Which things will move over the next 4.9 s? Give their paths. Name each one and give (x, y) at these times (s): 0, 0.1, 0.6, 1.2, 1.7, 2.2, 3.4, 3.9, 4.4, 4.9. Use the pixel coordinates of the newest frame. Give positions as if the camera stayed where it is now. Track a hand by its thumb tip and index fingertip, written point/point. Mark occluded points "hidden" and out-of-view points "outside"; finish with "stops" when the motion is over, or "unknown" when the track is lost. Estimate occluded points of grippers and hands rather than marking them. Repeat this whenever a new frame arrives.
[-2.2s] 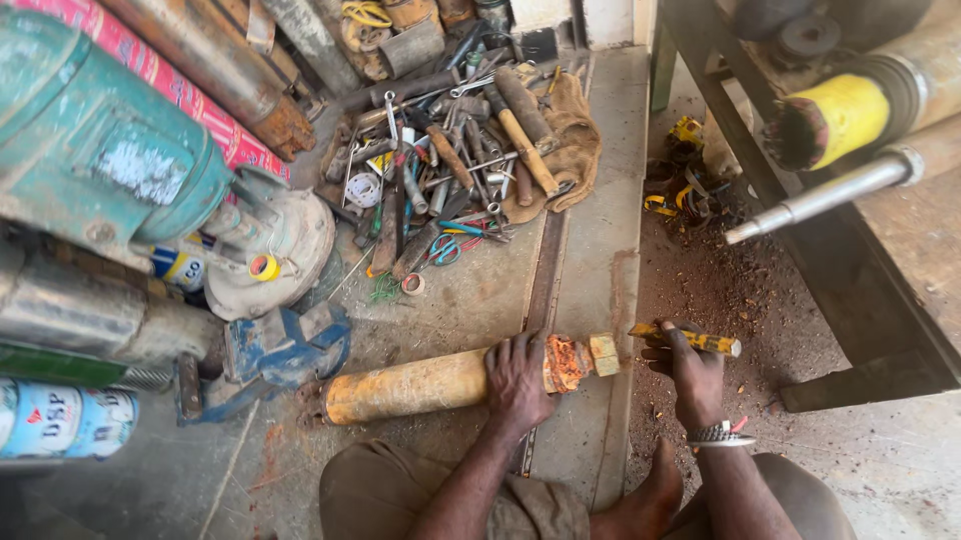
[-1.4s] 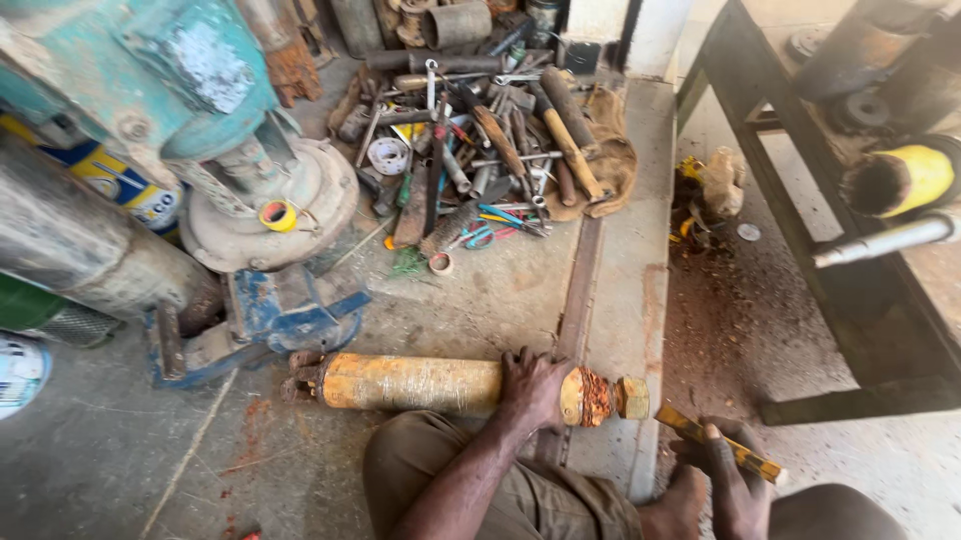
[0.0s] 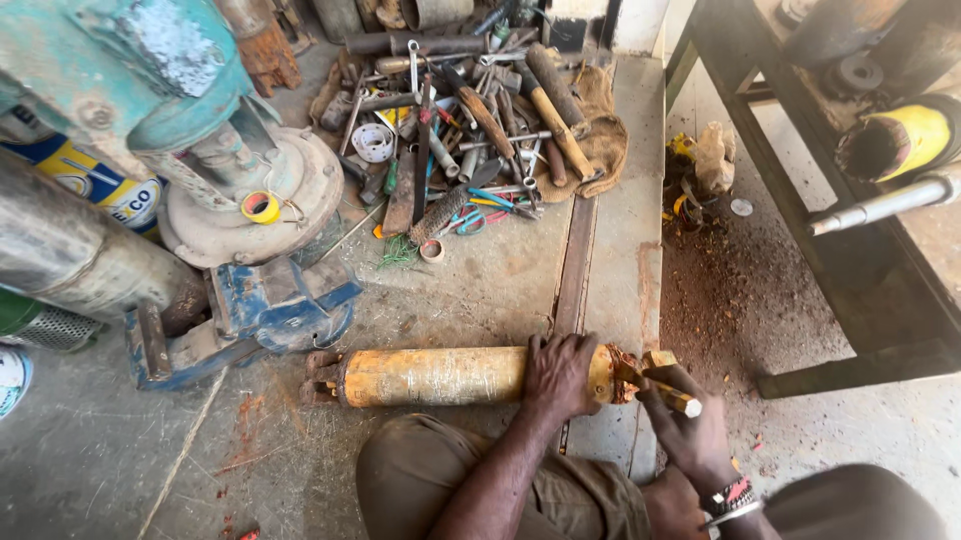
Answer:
rusty yellow metal cylinder: (483, 375) (482, 371) (482, 374) (485, 367) (487, 362) (483, 364) (458, 370) (567, 362) (529, 335) (502, 359)
yellow metal chisel: (661, 390) (674, 380) (669, 393) (686, 392) (686, 393) (688, 396) (641, 366) (646, 384) (759, 364) (709, 378)
left hand: (596, 406)/(590, 335) (594, 400)/(587, 331) (585, 404)/(571, 330) (587, 398)/(577, 326) (586, 390)/(573, 322) (572, 385)/(574, 318) (671, 493)/(660, 472) (684, 438)/(665, 370) (643, 416)/(641, 319) (576, 370)/(593, 313)
right hand: (647, 389)/(649, 383) (661, 373)/(660, 363) (659, 380)/(655, 370) (681, 376)/(671, 362) (681, 379)/(672, 369) (682, 374)/(677, 374) (633, 361)/(630, 358) (629, 373)/(628, 380) (744, 348)/(746, 346) (696, 363)/(694, 367)

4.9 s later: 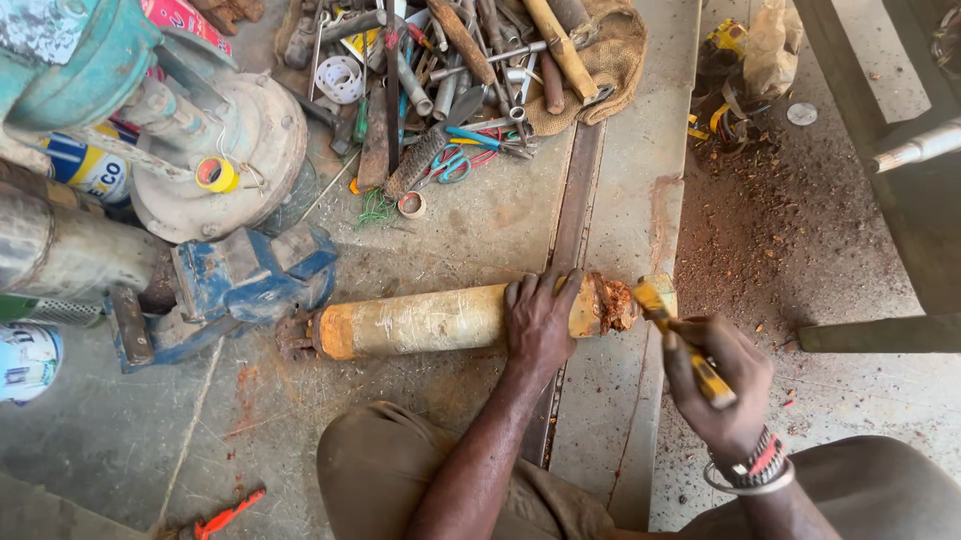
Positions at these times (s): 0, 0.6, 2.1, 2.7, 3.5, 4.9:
yellow metal chisel: (685, 347) (684, 361) (672, 373) (707, 388) (655, 365) (646, 355)
left hand: (554, 326)/(571, 266) (554, 330)/(562, 265) (573, 338)/(575, 274) (563, 340)/(567, 274) (583, 341)/(571, 274) (528, 331)/(548, 262)
right hand: (671, 330)/(669, 334) (667, 342)/(666, 345) (662, 365)/(661, 363) (675, 372)/(680, 367) (649, 360)/(655, 370) (648, 355)/(650, 359)

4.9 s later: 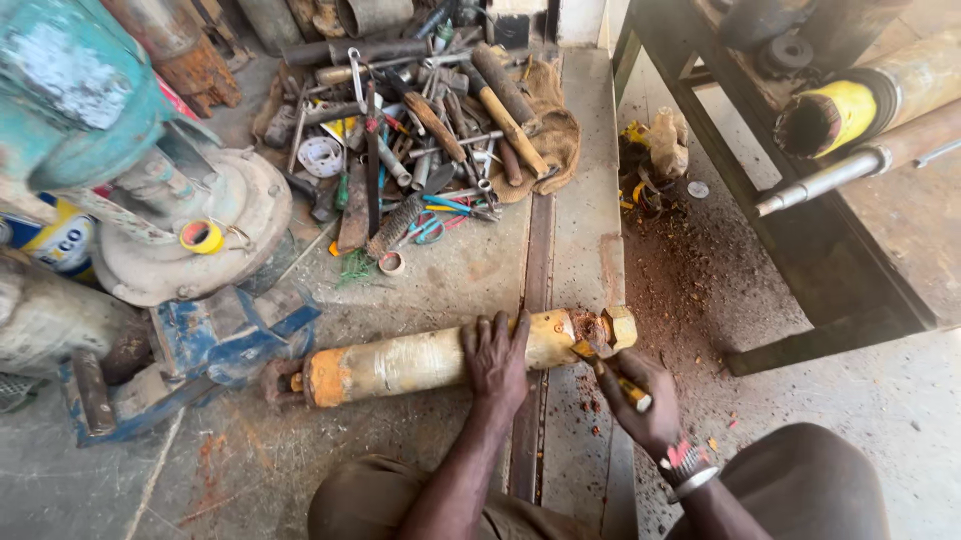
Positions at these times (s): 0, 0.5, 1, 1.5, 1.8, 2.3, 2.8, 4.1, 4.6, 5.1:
rusty yellow metal cylinder: (447, 355) (448, 363) (446, 365) (453, 371) (452, 368) (454, 371) (457, 376) (452, 366) stops
yellow metal chisel: (613, 376) (630, 386) (631, 374) (642, 373) (646, 376) (646, 380) (649, 377) (623, 370) (617, 381) (639, 394)
left hand: (507, 379)/(520, 314) (523, 382)/(523, 320) (526, 392)/(523, 320) (534, 395)/(522, 324) (531, 396)/(519, 321) (529, 387)/(523, 313) (538, 394)/(525, 320) (542, 391)/(525, 316) (541, 393)/(526, 317) (528, 391)/(529, 315)
right hand: (614, 375)/(616, 380) (617, 368)/(620, 381) (618, 357)/(623, 370) (627, 358)/(632, 374) (631, 360)/(636, 374) (629, 366)/(634, 383) (639, 358)/(637, 373) (621, 366)/(627, 380) stops

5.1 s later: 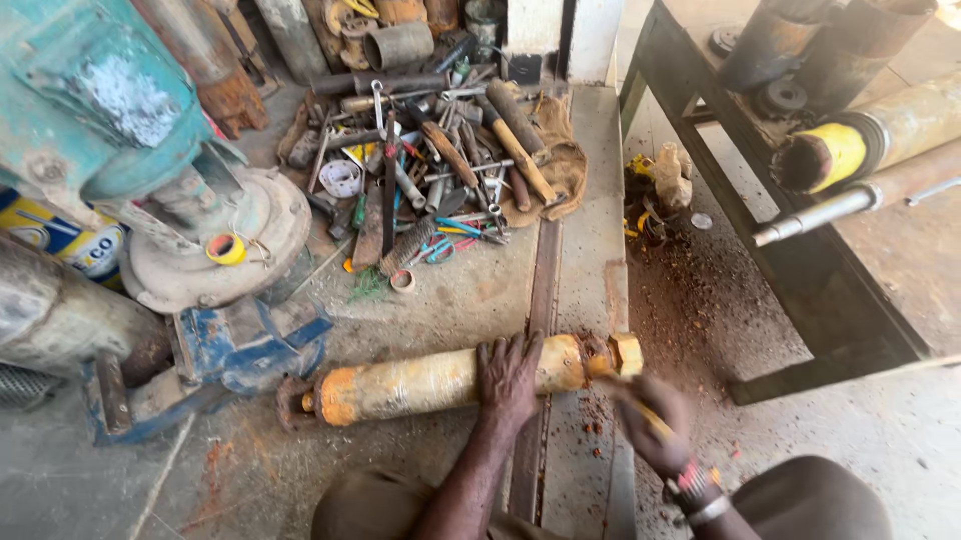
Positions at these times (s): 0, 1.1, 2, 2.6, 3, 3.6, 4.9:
yellow metal chisel: (638, 408) (626, 395) (613, 394) (619, 388) (650, 383) (654, 371) (630, 369)
right hand: (622, 385)/(626, 398) (614, 385)/(622, 400) (616, 386)/(618, 396) (607, 386)/(617, 393) (625, 377)/(631, 378) (629, 364)/(628, 360) (630, 368)/(629, 365)

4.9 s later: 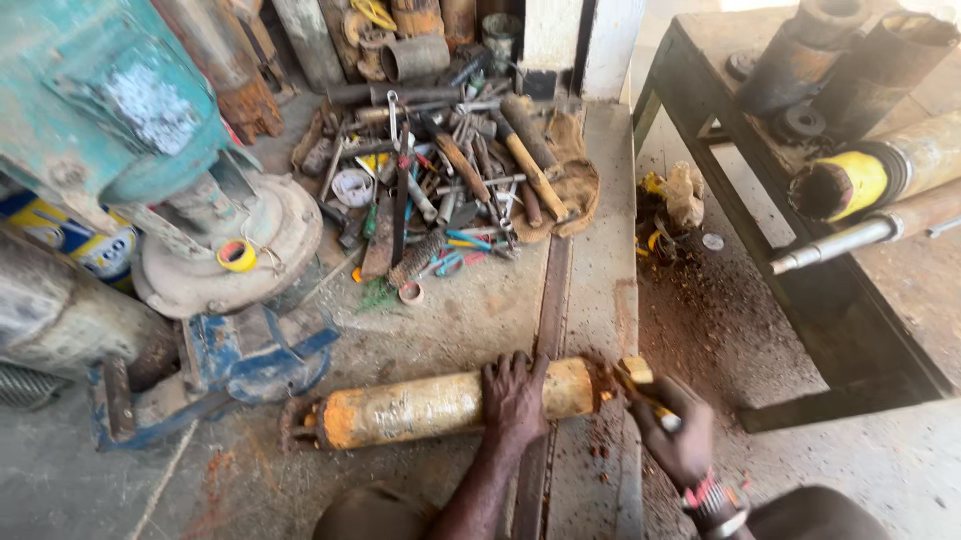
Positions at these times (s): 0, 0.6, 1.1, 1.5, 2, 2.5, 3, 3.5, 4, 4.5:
rusty yellow metal cylinder: (466, 401) (468, 417) (462, 416) (463, 418) (459, 417) (461, 418) (461, 422) (456, 421) (465, 426) (461, 440)
yellow metal chisel: (644, 396) (669, 410) (635, 409) (668, 402) (639, 412) (675, 402) (647, 405) (627, 400) (654, 394) (654, 411)
left hand: (542, 425)/(535, 354) (554, 441)/(534, 358) (556, 444)/(544, 369) (566, 444)/(540, 370) (566, 444)/(541, 371) (558, 449)/(538, 374) (559, 449)/(540, 372) (563, 450)/(541, 375) (581, 459)/(545, 385) (567, 463)/(555, 386)

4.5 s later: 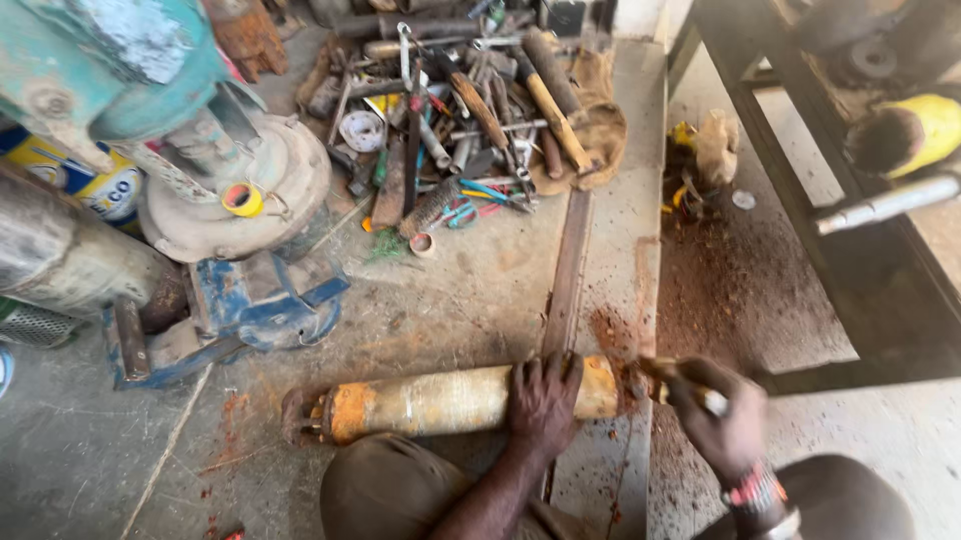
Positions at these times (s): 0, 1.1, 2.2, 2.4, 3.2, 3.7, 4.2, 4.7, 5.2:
yellow metal chisel: (680, 384) (662, 379) (686, 399) (705, 383) (671, 385) (668, 398) (686, 387) (688, 395) (664, 396)
right hand: (674, 370)/(672, 373) (661, 374)/(654, 376) (663, 381)/(656, 380) (686, 367)/(679, 367) (670, 372)/(662, 374) (659, 383)/(650, 388) (674, 370)/(662, 375) (668, 370)/(657, 375) (661, 392)/(653, 394)

